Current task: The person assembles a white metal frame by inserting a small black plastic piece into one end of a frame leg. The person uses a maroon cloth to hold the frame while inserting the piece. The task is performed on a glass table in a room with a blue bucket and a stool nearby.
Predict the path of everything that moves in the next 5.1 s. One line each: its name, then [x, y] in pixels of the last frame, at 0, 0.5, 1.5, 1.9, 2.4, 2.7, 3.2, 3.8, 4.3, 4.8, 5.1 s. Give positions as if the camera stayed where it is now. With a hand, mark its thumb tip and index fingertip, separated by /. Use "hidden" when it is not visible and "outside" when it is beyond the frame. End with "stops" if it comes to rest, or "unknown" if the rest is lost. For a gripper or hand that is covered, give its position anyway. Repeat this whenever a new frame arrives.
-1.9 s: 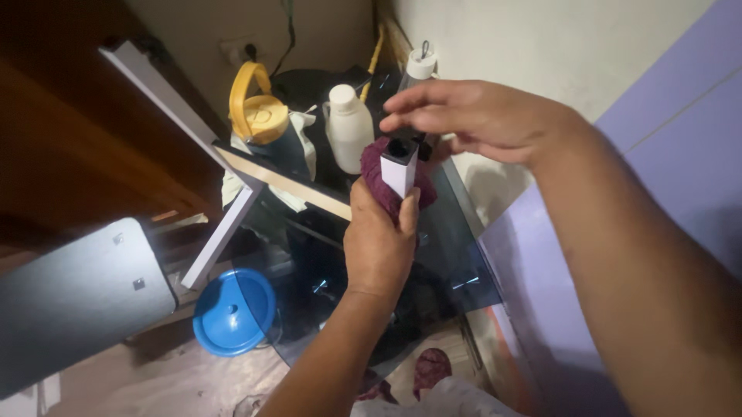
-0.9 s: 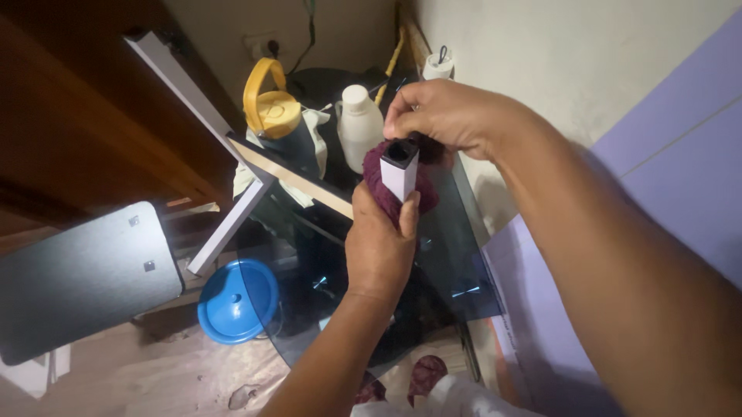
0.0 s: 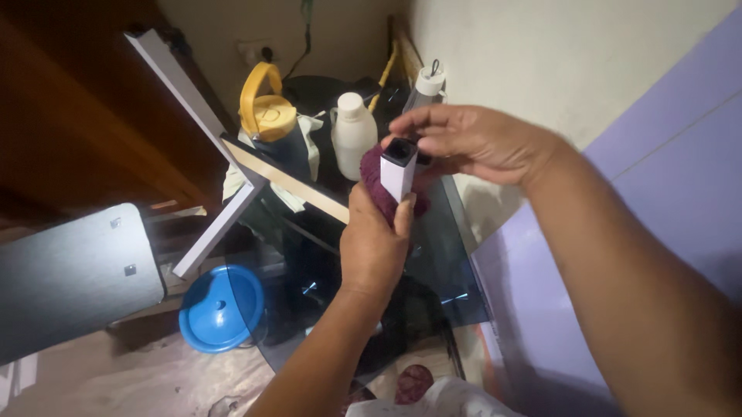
white metal frame: [299, 189] [292, 199] [279, 208] [296, 218] stops
maroon cloth: [376, 176] [378, 184] [371, 190] [387, 203] [393, 206] [391, 207] [393, 203] [392, 203] [389, 205] [389, 207] [386, 214]
small black plastic knob: [424, 155] [433, 162] [434, 170] [434, 170] [434, 170] [438, 171] [442, 170] [441, 170] [436, 167] stops
left hand: [412, 199]/[373, 185] [414, 206]/[377, 193] [406, 218]/[368, 206] [421, 224]/[382, 213] [427, 231]/[386, 221] [427, 230]/[387, 218] [430, 228]/[388, 211] [430, 226]/[388, 214] [426, 228]/[386, 217] stops
right hand: [419, 135]/[395, 128] [412, 144]/[391, 134] [438, 169]/[397, 169] [471, 179]/[419, 185] [457, 187]/[417, 192] [421, 143]/[438, 188] [433, 161]/[418, 164] [428, 162]/[411, 168] [415, 157]/[425, 182] [428, 147]/[418, 176] [417, 156]/[409, 165]

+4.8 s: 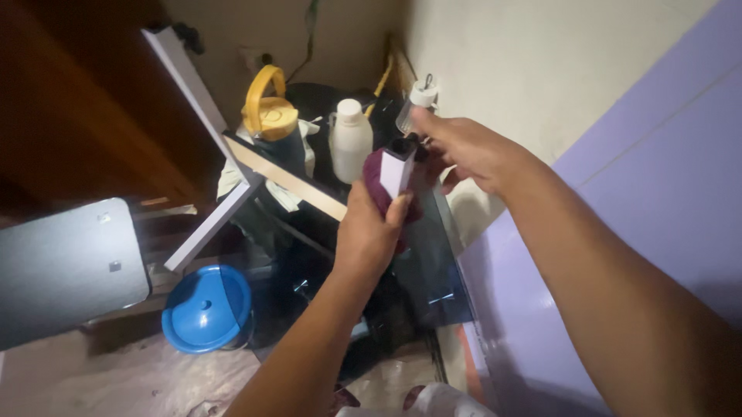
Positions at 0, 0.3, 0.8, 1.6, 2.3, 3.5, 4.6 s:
maroon cloth: [376, 177] [372, 185] [375, 170] [378, 199] [375, 199] [376, 191] [376, 192]
left hand: [407, 197]/[377, 190] [406, 194]/[376, 189] [406, 193]/[373, 170] [402, 207]/[370, 188] [398, 203]/[366, 192] [398, 201]/[369, 181] [400, 198]/[368, 178]
right hand: [411, 120]/[402, 151] [401, 127]/[394, 138] [420, 124]/[402, 143] [419, 139]/[400, 146] [418, 149]/[390, 129] [443, 144]/[391, 152] [382, 125]/[388, 144]

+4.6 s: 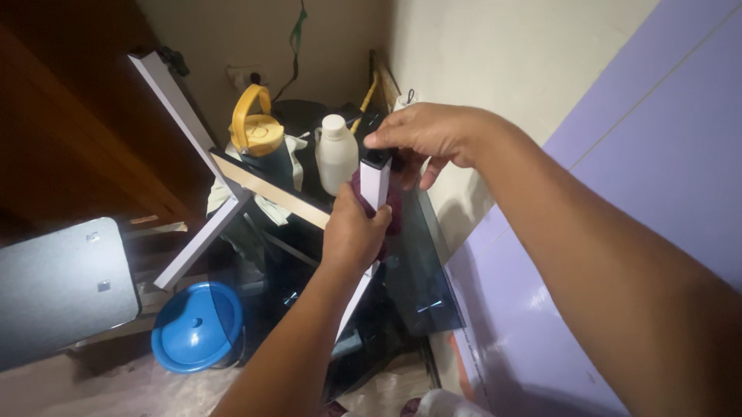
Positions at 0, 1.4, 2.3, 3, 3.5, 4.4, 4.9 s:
right hand: [367, 138]/[376, 156] [424, 152]/[379, 165] [379, 198]/[380, 166] [371, 182]/[385, 170] [354, 183]/[393, 170] [373, 129]/[393, 166] [379, 124]/[391, 163]

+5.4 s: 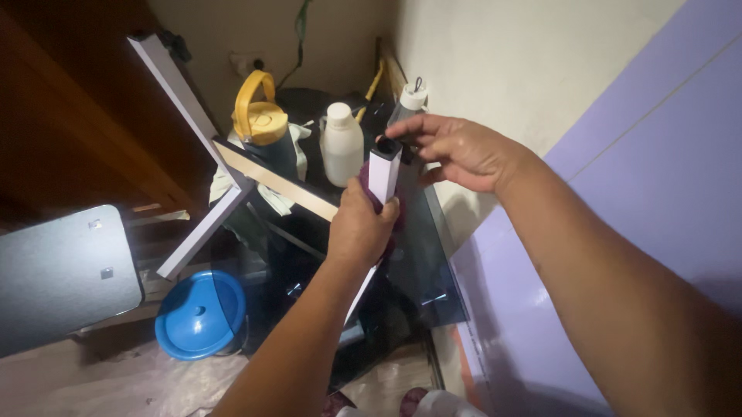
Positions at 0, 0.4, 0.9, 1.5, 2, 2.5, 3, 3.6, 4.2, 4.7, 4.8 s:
right hand: [417, 149]/[390, 133] [391, 132]/[384, 141] [447, 135]/[398, 122] [440, 146]/[387, 157] [428, 153]/[389, 162] [426, 109]/[400, 115] [392, 135]/[387, 148] [393, 130]/[390, 147] [448, 140]/[391, 136] [428, 147]/[381, 161] [427, 144]/[376, 157]

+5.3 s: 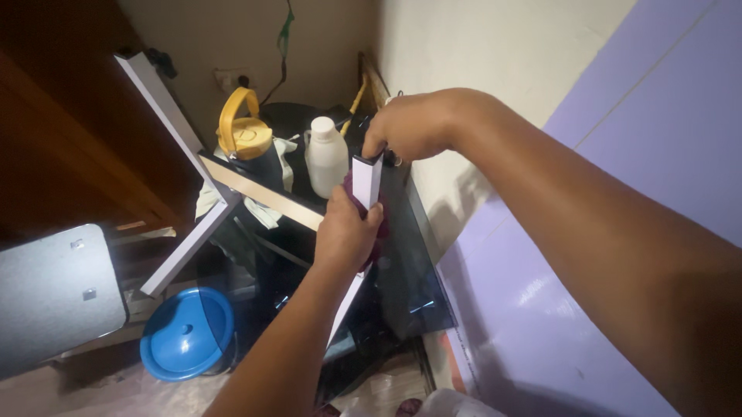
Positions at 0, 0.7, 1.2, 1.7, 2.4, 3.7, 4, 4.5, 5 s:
maroon cloth: [359, 205] [359, 204] [356, 197] [356, 192] [352, 189] [354, 187] stops
right hand: [414, 150]/[365, 163] [397, 179]/[369, 157] [365, 186]/[374, 162] [355, 184]/[374, 161] [349, 182]/[381, 172] [360, 148]/[358, 126] [364, 154]/[352, 134] [345, 80]/[341, 74] [387, 141]/[368, 142]

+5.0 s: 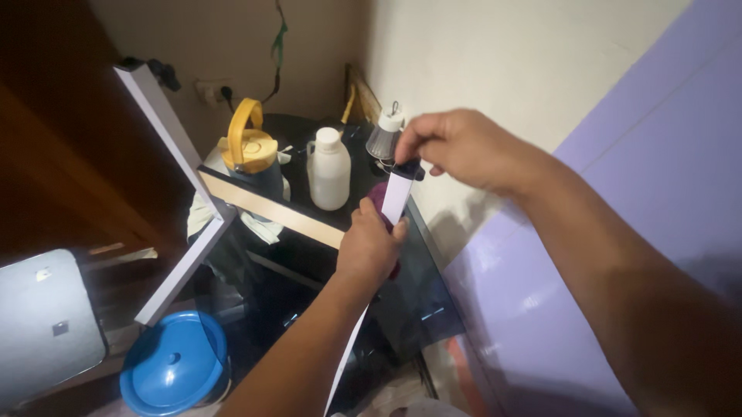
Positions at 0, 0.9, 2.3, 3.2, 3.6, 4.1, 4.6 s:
white metal frame: [282, 215] [302, 221] [316, 208] [317, 197] stops
maroon cloth: [379, 202] [406, 241] [194, 154] [230, 123] stops
left hand: [406, 222]/[372, 213] [415, 222]/[385, 207] [162, 157]/[139, 163] [224, 122]/[181, 111] [228, 125]/[193, 117] stops
right hand: [419, 156]/[400, 157] [452, 163]/[401, 173] [224, 94]/[176, 67] [222, 75]/[188, 79] [233, 85]/[197, 94] [229, 84]/[198, 99] [227, 79]/[192, 89]

